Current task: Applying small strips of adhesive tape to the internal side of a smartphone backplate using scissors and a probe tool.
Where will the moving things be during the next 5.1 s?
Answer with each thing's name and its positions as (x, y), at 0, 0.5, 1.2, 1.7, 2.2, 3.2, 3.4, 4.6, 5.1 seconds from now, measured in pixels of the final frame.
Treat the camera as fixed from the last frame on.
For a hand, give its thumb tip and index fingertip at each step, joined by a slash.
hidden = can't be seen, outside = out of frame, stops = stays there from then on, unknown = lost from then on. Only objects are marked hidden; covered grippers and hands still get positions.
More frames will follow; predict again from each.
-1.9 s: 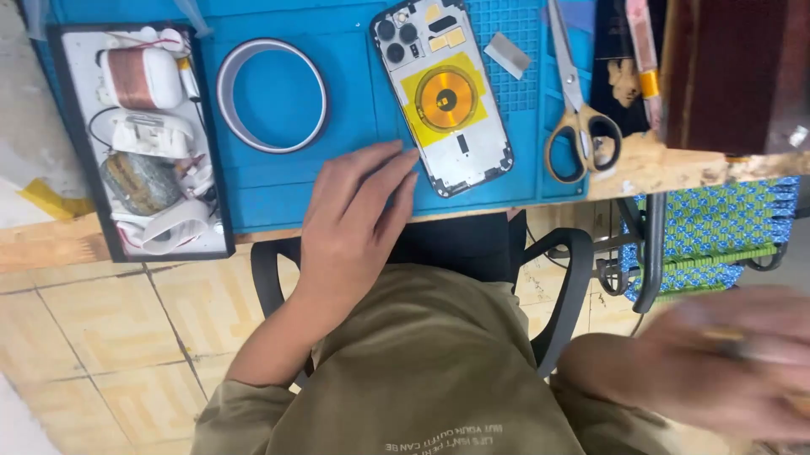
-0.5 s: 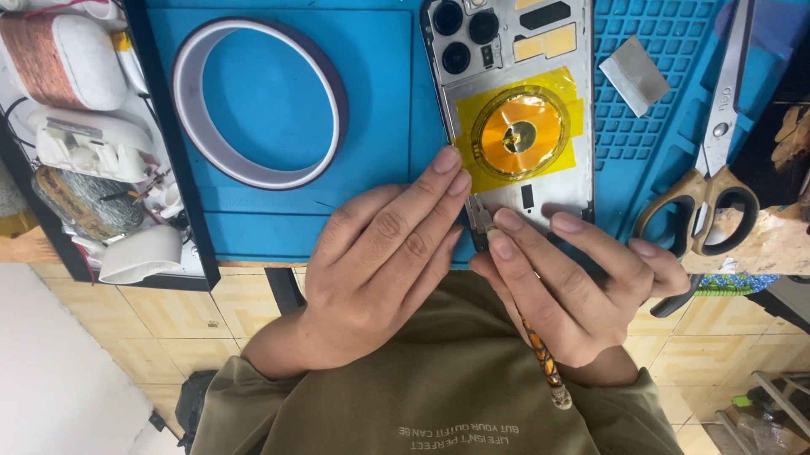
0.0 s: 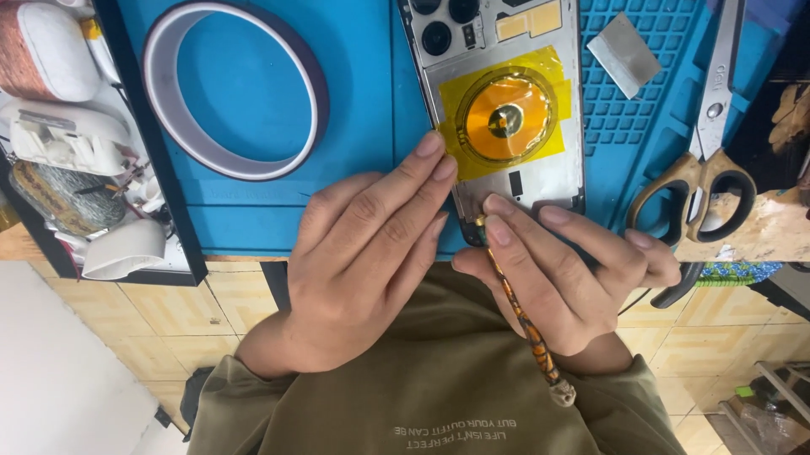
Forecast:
orange patterned probe knife: (519, 311) (525, 321) (548, 319) (515, 280) (516, 282) stops
left hand: (444, 207)/(451, 168) (442, 201)/(451, 164) (455, 171)/(456, 174) (452, 154)/(456, 158) (449, 171)/(441, 173) (470, 172)/(461, 172) (458, 176)/(452, 174) (451, 176)/(440, 177) (432, 134)/(424, 130)
right hand: (460, 255)/(493, 229) (466, 251)/(485, 225) (497, 286)/(517, 231) (503, 249)/(482, 236) (500, 240)/(476, 237) (499, 235)/(480, 235) (496, 236)/(479, 237) (509, 249)/(480, 238) (511, 251)/(478, 241)

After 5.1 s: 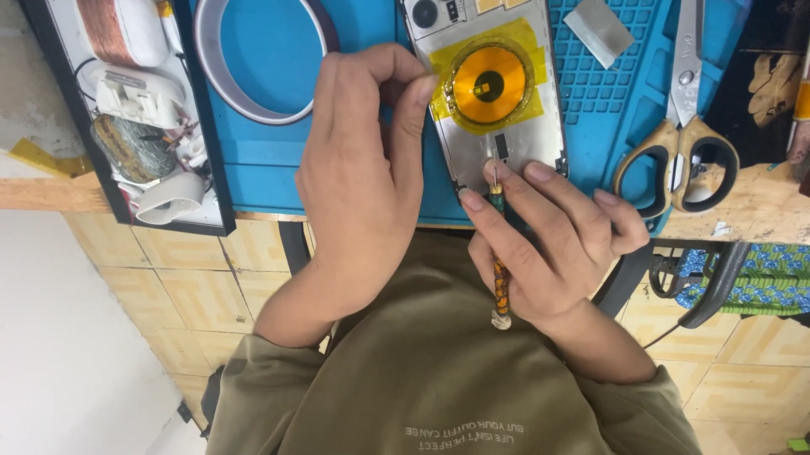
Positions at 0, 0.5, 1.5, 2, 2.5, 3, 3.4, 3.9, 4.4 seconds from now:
smartphone backplate with copper coil: (486, 82) (486, 82) (486, 82) (486, 82) (486, 82) (486, 82) (486, 82) (486, 82) (447, 104)
orange patterned probe knife: (499, 243) (479, 250) (475, 238) (477, 235) (483, 236) (482, 246) (490, 257) (554, 228) (524, 154)
left hand: (419, 84)/(414, 83) (370, 131)/(378, 111) (392, 115)/(422, 74) (415, 122)/(434, 88) (427, 116)/(439, 95) (427, 96)/(437, 82) (427, 64)/(433, 55) (317, 164)/(268, 186) (243, 256)/(257, 253)
right hand: (497, 208)/(468, 198) (464, 218)/(466, 186) (454, 188)/(453, 169) (454, 193)/(453, 165) (460, 192)/(459, 163) (445, 226)/(446, 176) (448, 227)/(454, 170) (445, 217)/(503, 153) (463, 170)/(495, 44)

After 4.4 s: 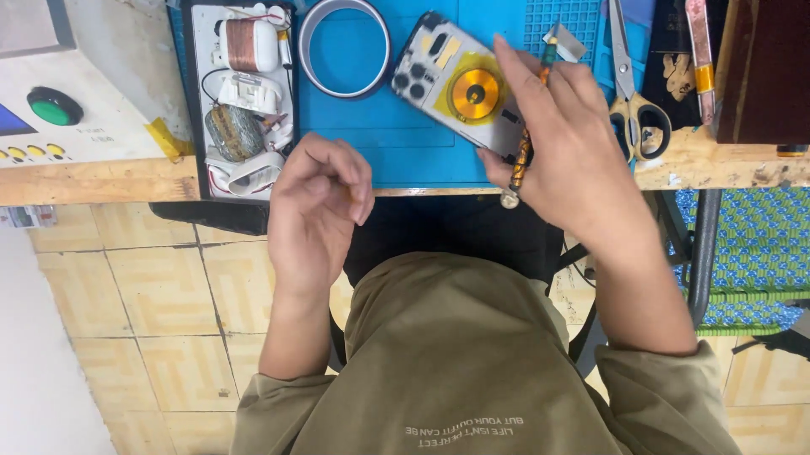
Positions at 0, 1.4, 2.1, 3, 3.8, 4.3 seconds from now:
smartphone backplate with copper coil: (473, 92) (462, 105) (462, 105) (460, 111) (468, 98) (472, 121)
orange patterned probe knife: (532, 116) (502, 203) (516, 210) (523, 164) (502, 112) (507, 141)
left hand: (335, 187)/(347, 183) (413, 168)/(425, 134) (427, 151)/(419, 125) (424, 125)/(420, 130) (435, 97)/(419, 97) (410, 74)/(401, 74)
right hand: (484, 145)/(511, 35) (474, 189)/(475, 170) (487, 204)/(490, 179) (464, 172)/(484, 157) (447, 136)/(489, 120) (471, 155)/(495, 139)

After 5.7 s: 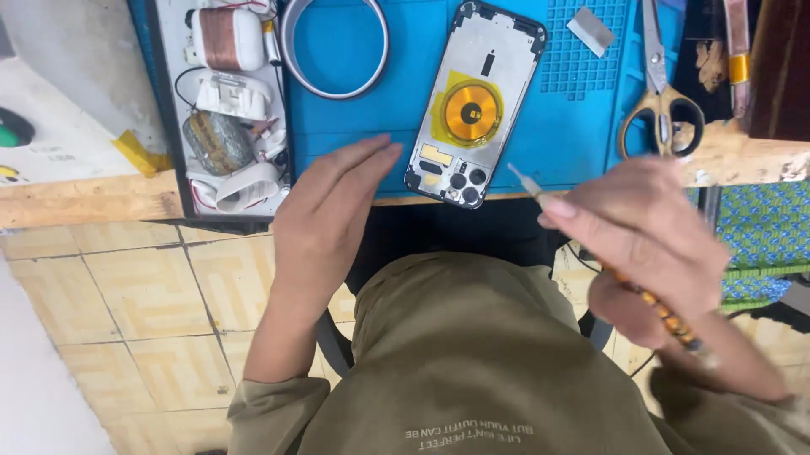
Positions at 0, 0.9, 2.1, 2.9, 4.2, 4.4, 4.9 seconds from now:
orange patterned probe knife: (618, 270) (581, 201) (546, 203) (543, 200) (597, 206) (595, 186) (539, 167)
left hand: (370, 171)/(390, 150) (442, 206)/(444, 186) (438, 165)/(445, 145) (439, 165)/(446, 141) (471, 144)/(469, 128) (459, 141)/(457, 133) (438, 114)/(436, 112)
right hand: (599, 314)/(545, 202) (543, 193)/(544, 156) (505, 194)/(502, 172) (515, 180)/(495, 176) (583, 261)/(559, 176) (574, 234)/(546, 172) (431, 211)/(506, 165)

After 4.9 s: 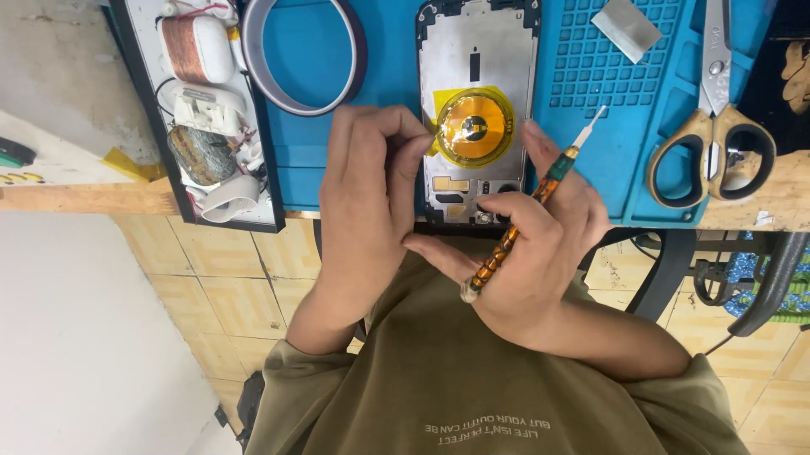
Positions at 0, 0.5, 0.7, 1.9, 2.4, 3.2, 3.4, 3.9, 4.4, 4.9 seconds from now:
smartphone backplate with copper coil: (476, 116) (464, 114) (456, 117) (488, 126) stops
orange patterned probe knife: (533, 206) (514, 185) (519, 177) (592, 310) (492, 255) (492, 255) (490, 253) (488, 251) (573, 276) (618, 238)
left hand: (416, 138)/(412, 136) (408, 125)/(409, 124) (409, 123)/(407, 121) (394, 194)/(398, 175) (404, 200)/(424, 165) (413, 180)/(423, 159) (411, 179)/(423, 156) (411, 184)/(422, 152) (450, 167)/(441, 151) (440, 150)/(438, 152)
right hand: (404, 245)/(494, 199) (437, 203)/(478, 165) (449, 211)/(474, 157) (573, 302)/(558, 268) (470, 242)/(478, 227) (470, 228)/(476, 212) (469, 226)/(476, 210) (465, 226)/(468, 216) (561, 282)/(570, 240) (535, 246)/(552, 210)

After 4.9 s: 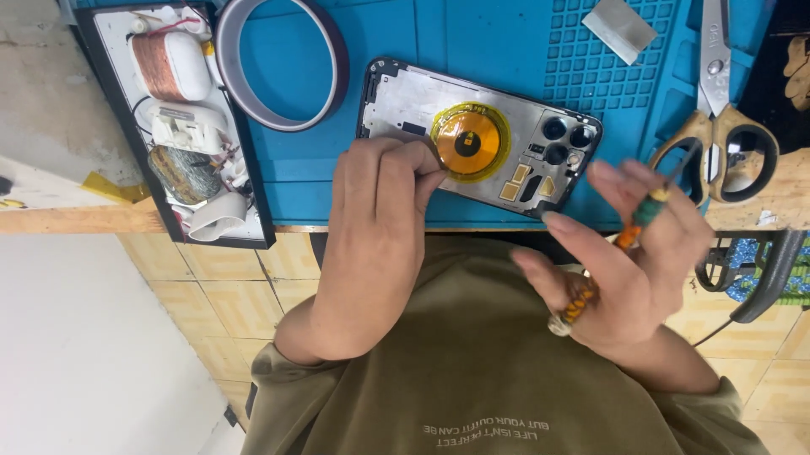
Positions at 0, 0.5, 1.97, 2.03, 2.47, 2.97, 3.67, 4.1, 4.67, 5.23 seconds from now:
smartphone backplate with copper coil: (476, 139) (471, 135) (470, 134) (469, 130) (468, 111) (452, 79) stops
orange patterned probe knife: (618, 249) (573, 197) (552, 152) (546, 131) (502, 68) (590, 46) (436, 346) (390, 370) (357, 343) (372, 279)
left hand: (431, 163)/(428, 166) (413, 170)/(406, 157) (344, 234)/(329, 239) (332, 252)/(314, 260) (344, 337)/(325, 337) (407, 346)/(403, 347) (393, 343)/(383, 337) (372, 326)/(356, 315) (346, 272)/(338, 280) (378, 248)/(377, 241)
right hand: (532, 258)/(549, 220) (474, 217)/(525, 186) (498, 194)/(538, 143) (508, 183)/(538, 127) (548, 92)/(469, 69) (499, 45)/(549, 48) (395, 339)/(418, 358) (365, 372)/(377, 375) (336, 357)/(343, 349) (355, 298)/(366, 285)

